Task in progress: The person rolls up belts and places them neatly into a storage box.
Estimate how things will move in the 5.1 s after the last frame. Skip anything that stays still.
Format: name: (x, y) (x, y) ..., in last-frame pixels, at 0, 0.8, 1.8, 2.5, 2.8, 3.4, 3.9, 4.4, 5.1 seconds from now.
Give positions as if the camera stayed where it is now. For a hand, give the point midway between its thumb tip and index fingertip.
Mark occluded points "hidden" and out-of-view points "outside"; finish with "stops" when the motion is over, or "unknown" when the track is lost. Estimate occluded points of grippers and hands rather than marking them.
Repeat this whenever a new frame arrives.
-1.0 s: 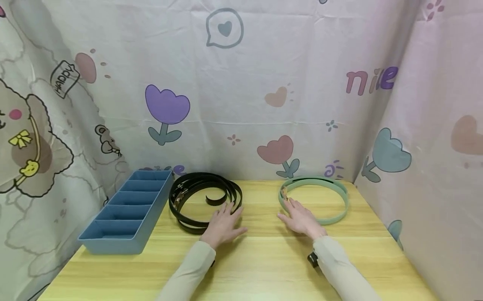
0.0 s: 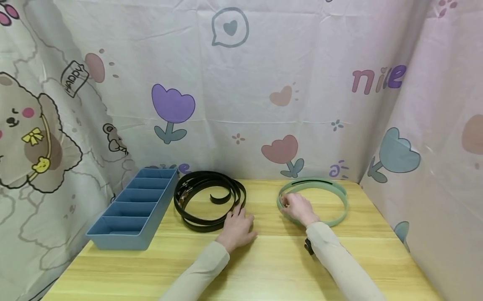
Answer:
mint green belt with gold buckle: (313, 202) (307, 206) (295, 211) (295, 208) (297, 210) (304, 210) (309, 212) (313, 212) (315, 214)
left hand: (250, 228) (255, 236) (264, 234) (254, 231) (254, 232) (262, 242) (253, 242) (256, 237) (252, 225)
right hand: (279, 211) (280, 217) (289, 229) (316, 208) (315, 205) (268, 246) (279, 249) (265, 244) (255, 244)

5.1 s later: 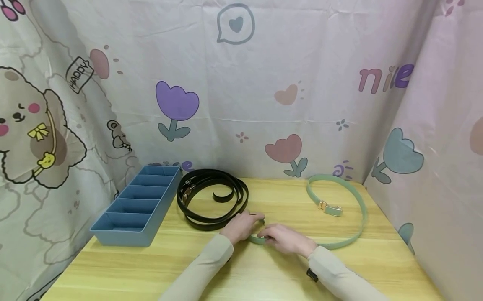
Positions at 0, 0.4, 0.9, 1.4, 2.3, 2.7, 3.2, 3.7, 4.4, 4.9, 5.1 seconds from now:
mint green belt with gold buckle: (318, 214) (324, 213) (325, 213) stops
left hand: (255, 224) (254, 231) (249, 230) (244, 230) (244, 228) (250, 233) (253, 229) (256, 226) (250, 235) (254, 234) (254, 232)
right hand: (258, 243) (265, 238) (262, 235) (259, 234) (254, 235) (255, 231) (255, 229) (253, 231) (251, 236) stops

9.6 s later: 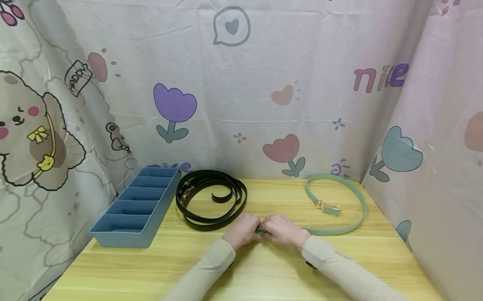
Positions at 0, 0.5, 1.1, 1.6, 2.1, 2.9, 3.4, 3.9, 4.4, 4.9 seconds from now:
mint green belt with gold buckle: (318, 209) (316, 208) (316, 209) (315, 209) (314, 209) (311, 208) stops

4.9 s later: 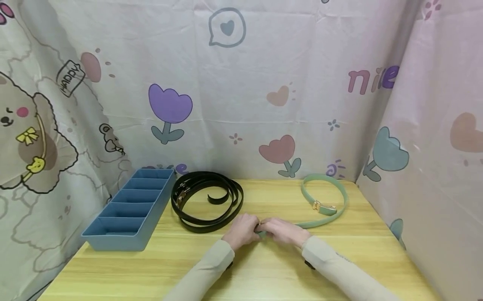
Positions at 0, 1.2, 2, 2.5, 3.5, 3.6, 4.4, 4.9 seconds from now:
mint green belt with gold buckle: (305, 207) (299, 209) (298, 209) (297, 210) (296, 209) (295, 209) (291, 211) (291, 210)

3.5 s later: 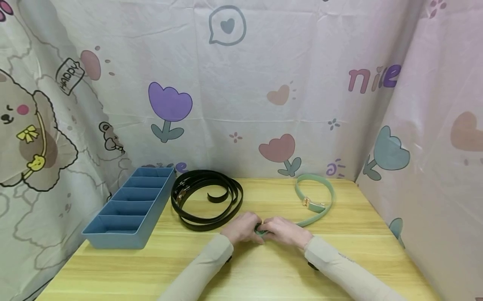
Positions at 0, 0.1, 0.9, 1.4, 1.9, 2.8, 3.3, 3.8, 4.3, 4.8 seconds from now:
mint green belt with gold buckle: (295, 208) (295, 208) (291, 209) (290, 209) (288, 211) (286, 214) (284, 213) (282, 213) stops

